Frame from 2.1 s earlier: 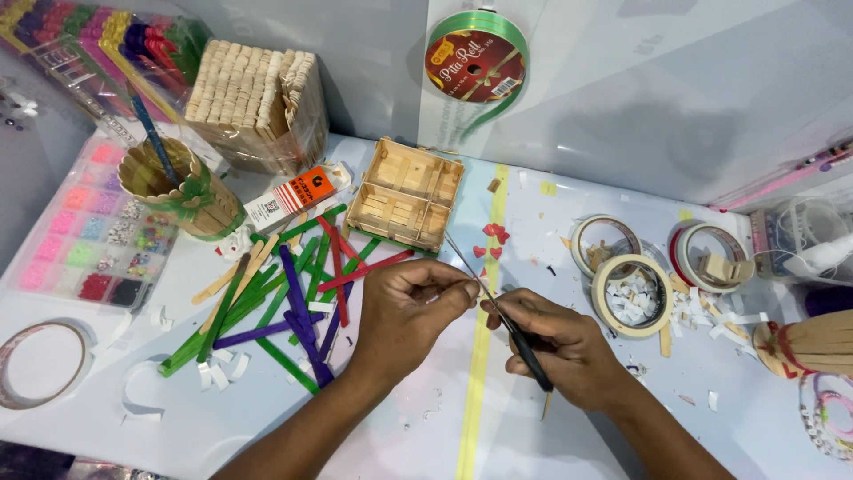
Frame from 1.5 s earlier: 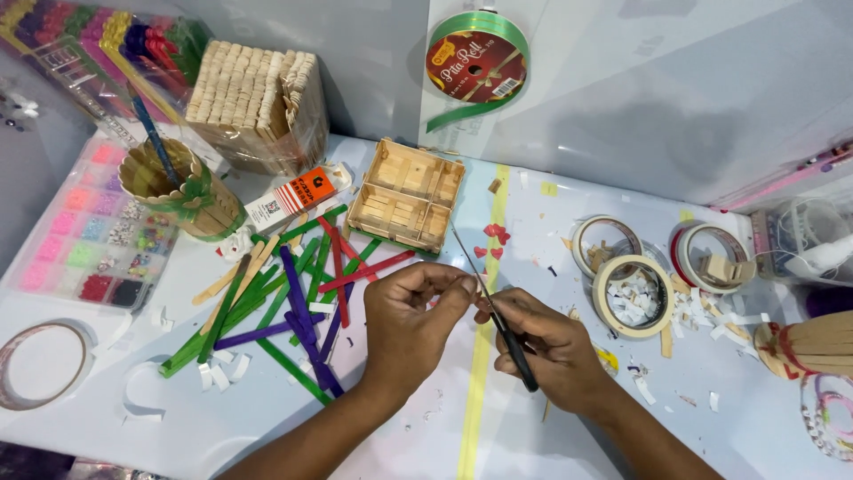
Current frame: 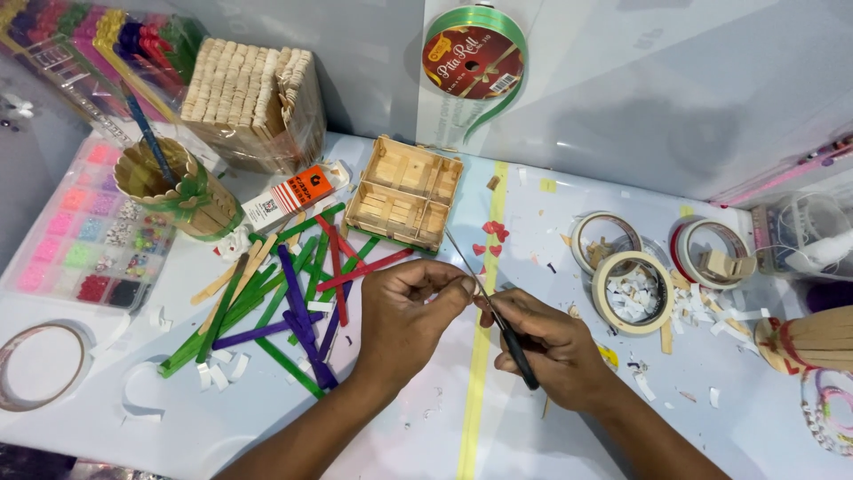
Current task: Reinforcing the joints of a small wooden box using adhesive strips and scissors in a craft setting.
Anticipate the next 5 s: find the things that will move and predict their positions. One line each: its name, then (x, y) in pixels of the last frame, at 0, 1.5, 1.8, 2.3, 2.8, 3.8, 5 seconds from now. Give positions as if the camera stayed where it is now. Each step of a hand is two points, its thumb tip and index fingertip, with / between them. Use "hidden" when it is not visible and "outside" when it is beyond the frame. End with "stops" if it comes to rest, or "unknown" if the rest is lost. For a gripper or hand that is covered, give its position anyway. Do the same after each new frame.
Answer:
black-handled scissors: (492, 308) (486, 340) stops
small pale wooden heart piece: (475, 279) (486, 273) (494, 286) (496, 270) (485, 270) (486, 270) (457, 249)
left hand: (471, 282)/(475, 287) (476, 280)/(481, 270) (483, 286)/(488, 277) (483, 287)/(487, 268) (484, 285)/(484, 280) (476, 277)/(484, 270) (452, 257)/(457, 247)
right hand: (493, 356)/(488, 292) (502, 324)/(499, 303) (502, 295)/(503, 280) (514, 268)/(507, 271) (502, 271)/(492, 273) (486, 279)/(482, 285) (500, 381)/(488, 335)

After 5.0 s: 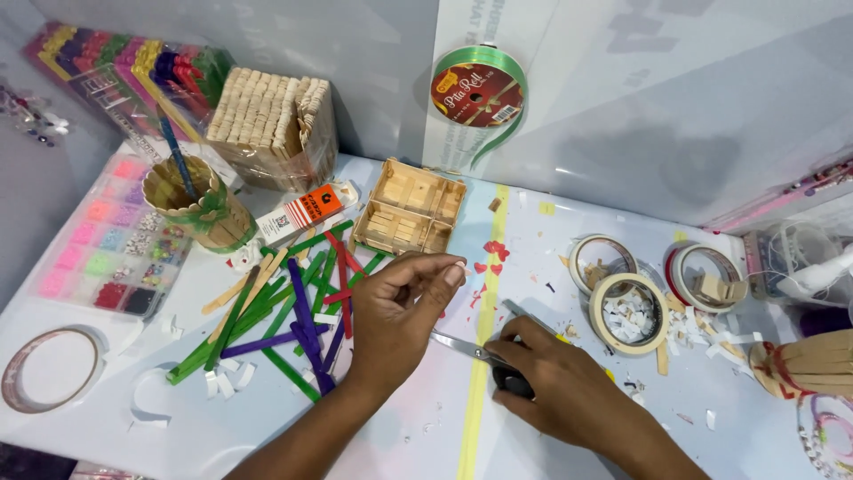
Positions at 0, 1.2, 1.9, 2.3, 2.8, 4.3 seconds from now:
black-handled scissors: (482, 355) (517, 320) (513, 322) (514, 324) (527, 327) (477, 375)
small pale wooden heart piece: (461, 265) (483, 298) (488, 312) (486, 313) (492, 307) (443, 259)
left hand: (456, 272)/(461, 263) (479, 303)/(486, 294) (491, 314)/(494, 307) (487, 314)/(490, 307) (489, 310)/(487, 309) (435, 259)/(437, 250)
right hand: (500, 396)/(488, 351) (531, 372)/(531, 317) (533, 374)/(527, 318) (535, 375)/(526, 319) (536, 385)/(524, 315) (555, 338)/(553, 320)

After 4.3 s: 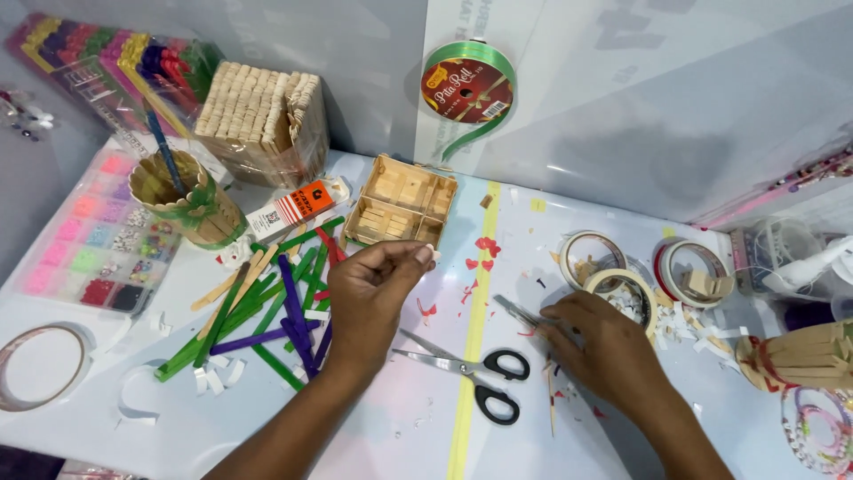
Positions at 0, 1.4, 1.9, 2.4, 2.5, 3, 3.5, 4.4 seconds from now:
small pale wooden heart piece: (435, 253) (469, 302) (470, 293) (476, 285) (474, 285) (460, 278) (465, 300) (469, 307)
yellow craft knife: (536, 324) (516, 304) (528, 293) (520, 304) (519, 305) (530, 300) (519, 299) (521, 311)
left hand: (427, 253)/(429, 244) (461, 294)/(473, 295) (459, 290)/(466, 292) (471, 289)/(477, 287) (470, 287)/(474, 286) (451, 270)/(460, 273) (459, 292)/(469, 296) (465, 297)/(470, 306)
right hand: (546, 333)/(545, 315) (495, 304)/(488, 292) (497, 296)/(497, 278) (485, 302)/(475, 271) (484, 304)/(472, 276) (509, 299)/(498, 278) (490, 313)/(482, 294) (489, 315)/(479, 299)

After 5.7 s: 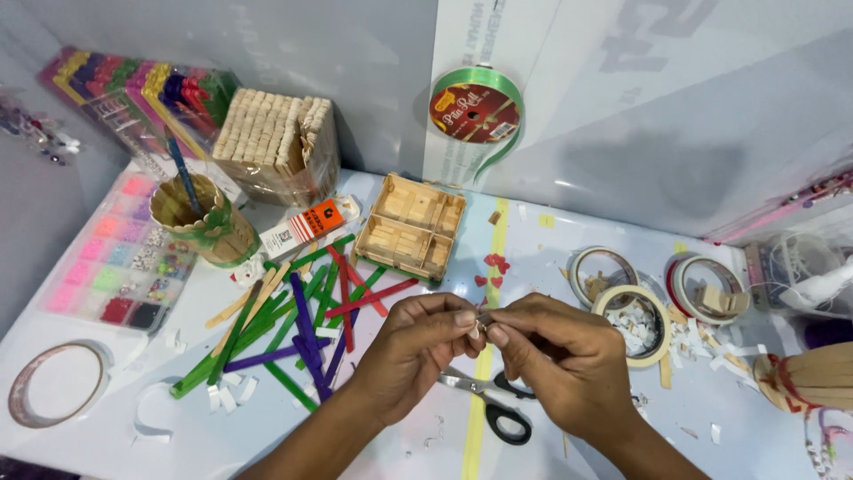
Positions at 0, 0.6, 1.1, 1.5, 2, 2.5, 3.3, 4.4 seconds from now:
small pale wooden heart piece: (476, 328) (473, 332) (474, 333) (474, 330) (473, 321) (473, 321) (473, 321) (476, 308)
yellow craft knife: (528, 336) (531, 341) (530, 337) (534, 333) (534, 322) (532, 324) (533, 321) (538, 354)
left hand: (471, 322)/(477, 328) (469, 320)/(474, 326) (470, 321)/(475, 327) (472, 317)/(477, 331) (468, 311)/(471, 318) (468, 311)/(471, 317) (468, 310)/(469, 317) (466, 302)/(473, 299)
right hand: (493, 340)/(481, 318) (489, 339)/(478, 318) (493, 340)/(479, 321) (498, 337)/(484, 317) (494, 331)/(485, 309) (496, 330)/(486, 309) (490, 327)/(488, 301) (488, 312)/(483, 313)

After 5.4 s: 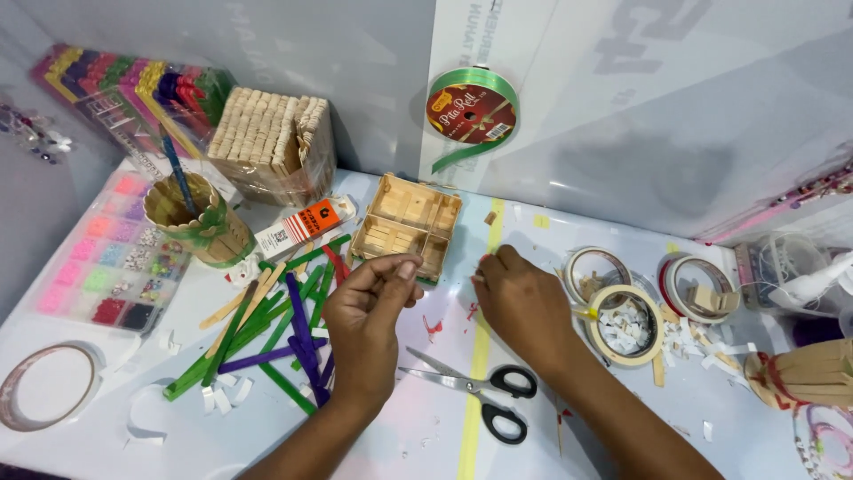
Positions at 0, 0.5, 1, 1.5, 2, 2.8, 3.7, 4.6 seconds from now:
yellow craft knife: (576, 311) (529, 325) (545, 355) (545, 355) (545, 355) (545, 355) hidden hidden
bunch of small red wooden hearts: (494, 268) (494, 268) (463, 276) (466, 277) (448, 277) (459, 275) (447, 272) (449, 274)
left hand: (409, 268)/(420, 260) (395, 263)/(409, 252) (394, 261)/(408, 252) (404, 263)/(415, 252) (453, 286)/(456, 283) (453, 289)/(452, 278) stops
right hand: (482, 276)/(490, 275) (505, 326)/(510, 323) (475, 283)/(462, 269) (465, 278)/(468, 284) (462, 275)/(461, 276) (470, 275)/(471, 285) (459, 274)/(458, 284) (462, 274)/(458, 279)

